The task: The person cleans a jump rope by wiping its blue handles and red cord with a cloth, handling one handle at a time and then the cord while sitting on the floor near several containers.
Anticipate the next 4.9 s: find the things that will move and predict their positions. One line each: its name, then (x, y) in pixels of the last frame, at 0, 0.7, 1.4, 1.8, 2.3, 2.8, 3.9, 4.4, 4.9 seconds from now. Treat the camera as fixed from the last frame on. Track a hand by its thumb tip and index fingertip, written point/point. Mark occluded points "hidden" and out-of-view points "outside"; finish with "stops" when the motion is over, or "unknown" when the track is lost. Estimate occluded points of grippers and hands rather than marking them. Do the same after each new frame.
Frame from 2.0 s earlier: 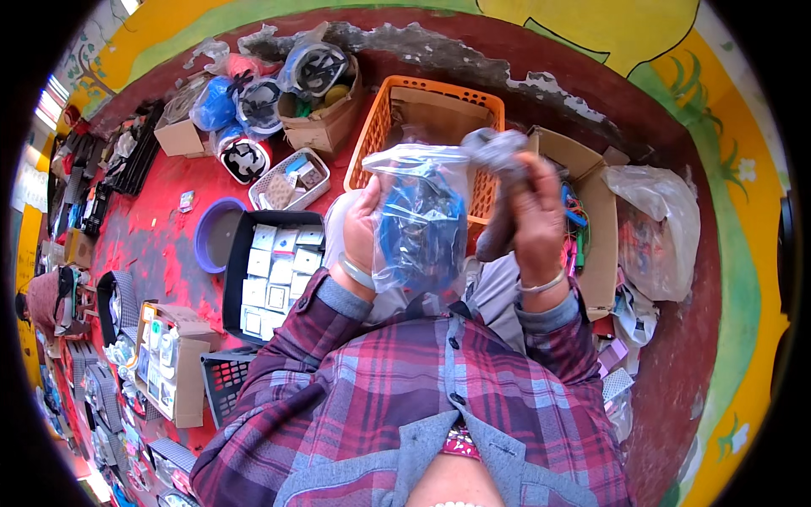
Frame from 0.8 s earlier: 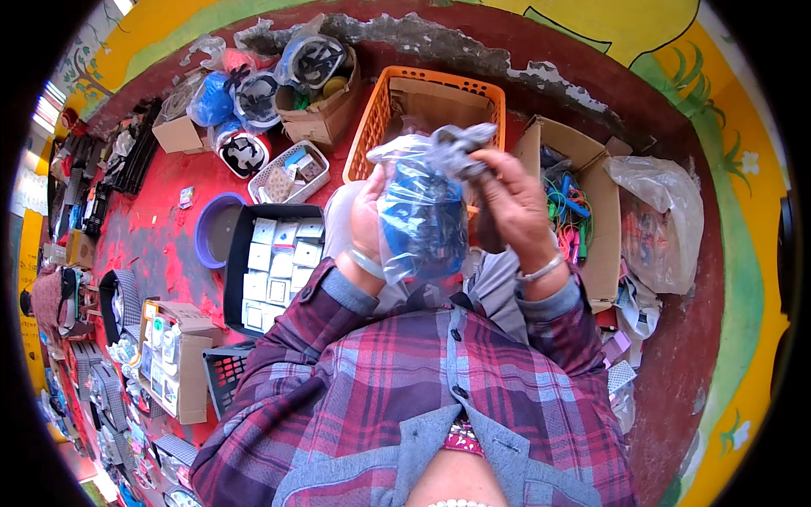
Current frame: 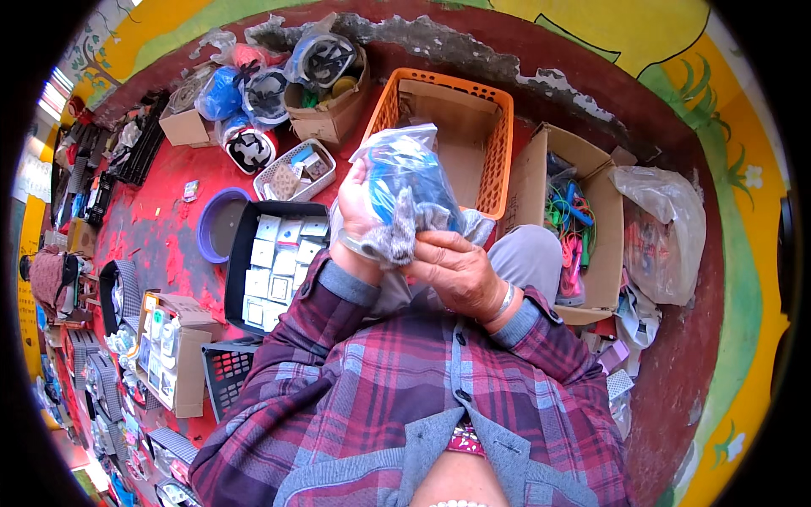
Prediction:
clear zip bag with blue jump rope: (408, 175) (384, 184) (448, 184) (430, 159) (442, 196) (432, 203) (451, 248) (436, 211) (436, 219)
grey cloth: (405, 231) (500, 204) (492, 218) (456, 188) (523, 205) (456, 177) (446, 188) (512, 208) (530, 254)
left hand: (366, 157)/(400, 144) (332, 146)/(379, 119) (387, 147)/(392, 134) (393, 169)/(442, 152) (421, 203)/(448, 183) (428, 224)/(455, 190) (445, 263)/(473, 222) (395, 238)/(433, 161) (390, 242)/(433, 174)
right hand: (424, 271)/(405, 263) (536, 183)/(496, 171) (495, 200)/(498, 167) (470, 215)/(478, 178) (554, 190)/(551, 154) (464, 210)/(468, 171) (464, 187)/(459, 177) (541, 177)/(519, 172) (542, 217)/(520, 214)

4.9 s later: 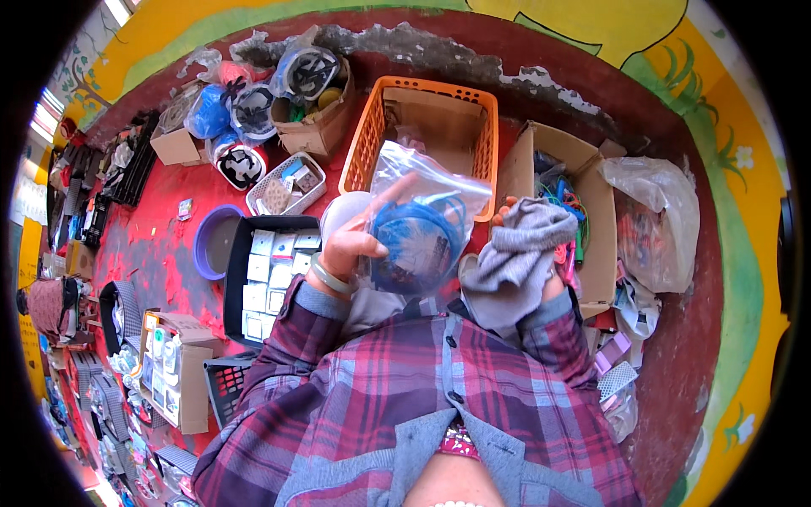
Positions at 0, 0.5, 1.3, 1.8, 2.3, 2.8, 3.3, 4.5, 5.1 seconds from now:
clear zip bag with blue jump rope: (421, 226) (402, 226) (426, 226) (440, 237) (440, 245) (436, 267) (436, 274) (408, 216) (448, 224)
grey cloth: (520, 253) (511, 241) (498, 221) (503, 229) (531, 217) (476, 233) (471, 235) (572, 229) (499, 240)
left hand: (375, 252)/(416, 181) (366, 239)/(396, 178) (410, 229)/(420, 193) (426, 214)/(446, 207) (413, 207)/(440, 210) (441, 216)/(444, 216) (436, 212)/(437, 217) (340, 155)/(358, 154) (399, 162)/(427, 162)
right hand: (529, 215)/(506, 214) (519, 217)/(498, 212) (472, 208)/(478, 198) (478, 213)/(474, 197) (510, 192)/(504, 183) (430, 236)/(436, 223) (443, 230)/(439, 224) (532, 209)/(529, 204) (463, 228)/(457, 206)

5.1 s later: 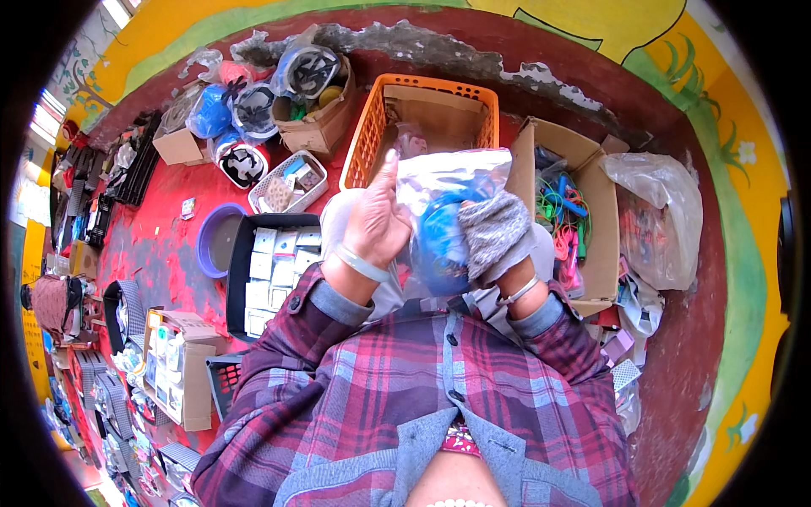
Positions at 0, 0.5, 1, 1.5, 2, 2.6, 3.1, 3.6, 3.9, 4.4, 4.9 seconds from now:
clear zip bag with blue jump rope: (444, 218) (442, 216) (399, 188) (412, 201) (404, 171) (472, 164) (415, 173) (430, 173) (447, 191) (445, 215) (430, 207)
grey cloth: (497, 234) (506, 222) (442, 237) (496, 237) (508, 210) (550, 207) (508, 257) (475, 238) (485, 228) (516, 199) (486, 207)
left hand: (393, 157)/(421, 156) (433, 203)/(447, 197) (408, 186)/(430, 187) (398, 177)/(421, 176) (380, 172)/(405, 160) (423, 195)/(451, 199) (406, 183)/(422, 172) (429, 209)/(452, 197) (459, 244)/(473, 218) (416, 207)/(449, 198) (408, 191)/(436, 183)
right hand: (460, 222)/(454, 201) (479, 201)/(481, 193) (410, 227)/(415, 194) (456, 234)/(452, 214) (514, 190)/(497, 176) (517, 187)/(524, 169) (469, 247)/(466, 223) (439, 221)/(472, 171) (447, 205)/(480, 155) (479, 178)/(470, 177) (458, 196)/(449, 175)

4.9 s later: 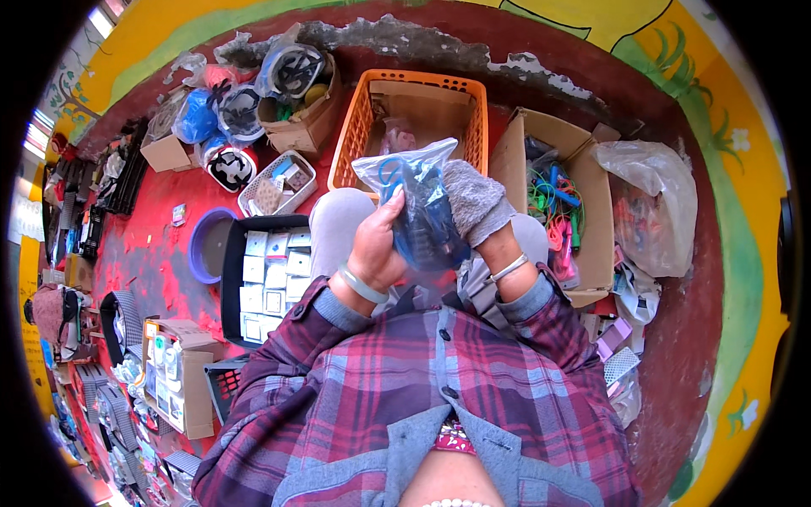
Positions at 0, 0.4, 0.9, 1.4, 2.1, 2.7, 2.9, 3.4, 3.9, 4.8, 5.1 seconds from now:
clear zip bag with blue jump rope: (419, 205) (407, 198) (408, 187) (419, 189) (417, 189) (420, 188) (384, 171) (392, 161) (390, 164) (432, 222) (439, 223)
grey cloth: (476, 203) (500, 197) (484, 199) (498, 197) (509, 198) (518, 195) (530, 194) (447, 222) (450, 235) (492, 217) (501, 219)
left hand: (397, 190)/(424, 180) (377, 183)/(406, 173) (384, 184)/(408, 168) (381, 184)/(402, 173) (372, 184)/(394, 169) (366, 182)/(392, 166) (332, 175)/(357, 153) (344, 168)/(367, 143) (338, 170)/(361, 147) (402, 199)/(427, 194) (406, 201)/(435, 196)
right hand: (448, 193)/(438, 172) (487, 164)/(468, 173) (463, 186)/(457, 161) (476, 184)/(472, 161) (480, 187)/(476, 158) (495, 187)/(493, 160) (513, 170)/(503, 161) (419, 218)/(412, 198) (421, 235)/(414, 229) (458, 210)/(452, 198) (471, 202)/(465, 189)

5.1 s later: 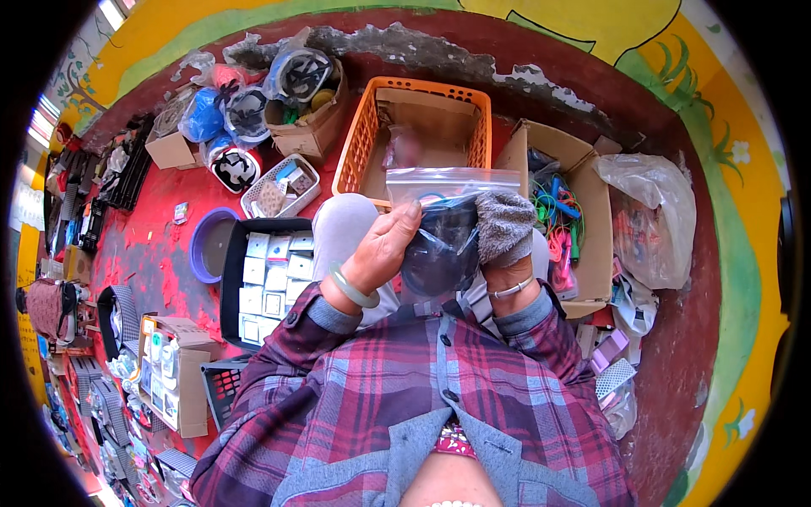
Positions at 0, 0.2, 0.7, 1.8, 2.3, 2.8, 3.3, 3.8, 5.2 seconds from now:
clear zip bag with blue jump rope: (444, 231) (447, 231) (414, 229) (418, 159) (427, 148) stops
grey cloth: (504, 228) (510, 225) (543, 203) (489, 239) (495, 235) (605, 264) (563, 253) (559, 228) (704, 247)
jump rope with blue handles and red cord: (560, 203) (560, 203) (560, 203) (560, 203) (560, 203) (560, 203) (560, 203) (560, 196) (668, 173)
left hand: (413, 207)/(441, 204) (415, 204)/(445, 203) (403, 217)/(416, 217) (415, 139)/(409, 144) (400, 135)/(387, 144) (419, 133)/(418, 136) (426, 187)/(425, 189) (424, 194)/(423, 192) (454, 200)/(450, 199)
right hand: (476, 211)/(470, 197) (481, 208)/(478, 193) (521, 178)/(515, 158) (466, 236)/(466, 236) (473, 228)/(467, 231) (610, 239)/(603, 228) (557, 230)/(563, 228) (554, 222)/(556, 225) (686, 201)/(691, 206)

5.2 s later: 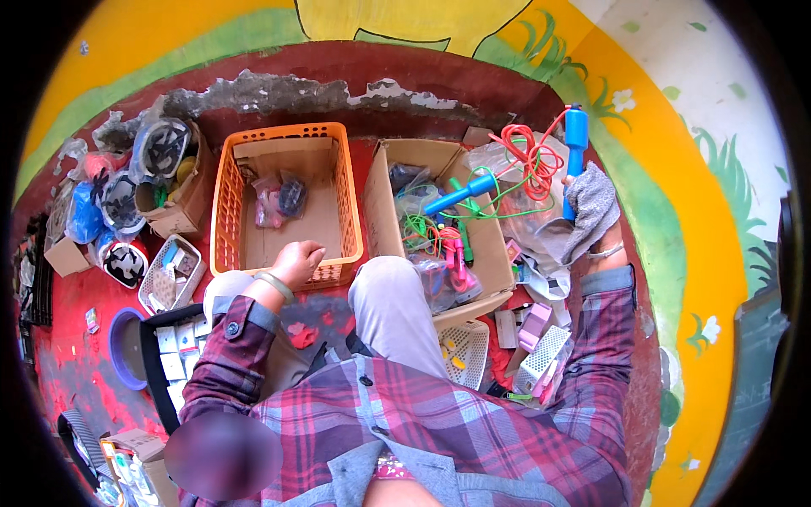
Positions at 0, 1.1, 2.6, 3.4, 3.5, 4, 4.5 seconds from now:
grey cloth: (588, 212) (642, 220) (563, 248) (604, 254) (606, 257) (585, 271) (590, 272)
jump rope with blue handles and red cord: (528, 158) (558, 135) (497, 198) (510, 172) (514, 170) (520, 216) (537, 192)
green jump rope: (454, 218) (428, 236) (454, 219) (422, 217) (428, 213) (443, 257) (454, 237)
left hand: (316, 252)/(313, 250) (400, 258)/(400, 235) (465, 251)/(478, 221) (456, 236)/(446, 223) (463, 232)/(455, 217) (454, 197)/(437, 194) (486, 155)/(475, 159)
right hand: (557, 175)/(563, 177) (630, 165)/(620, 161) (558, 190)/(544, 198) (608, 174)/(580, 185) (611, 180)/(586, 186) (586, 223)/(572, 235) (594, 226)/(578, 232)

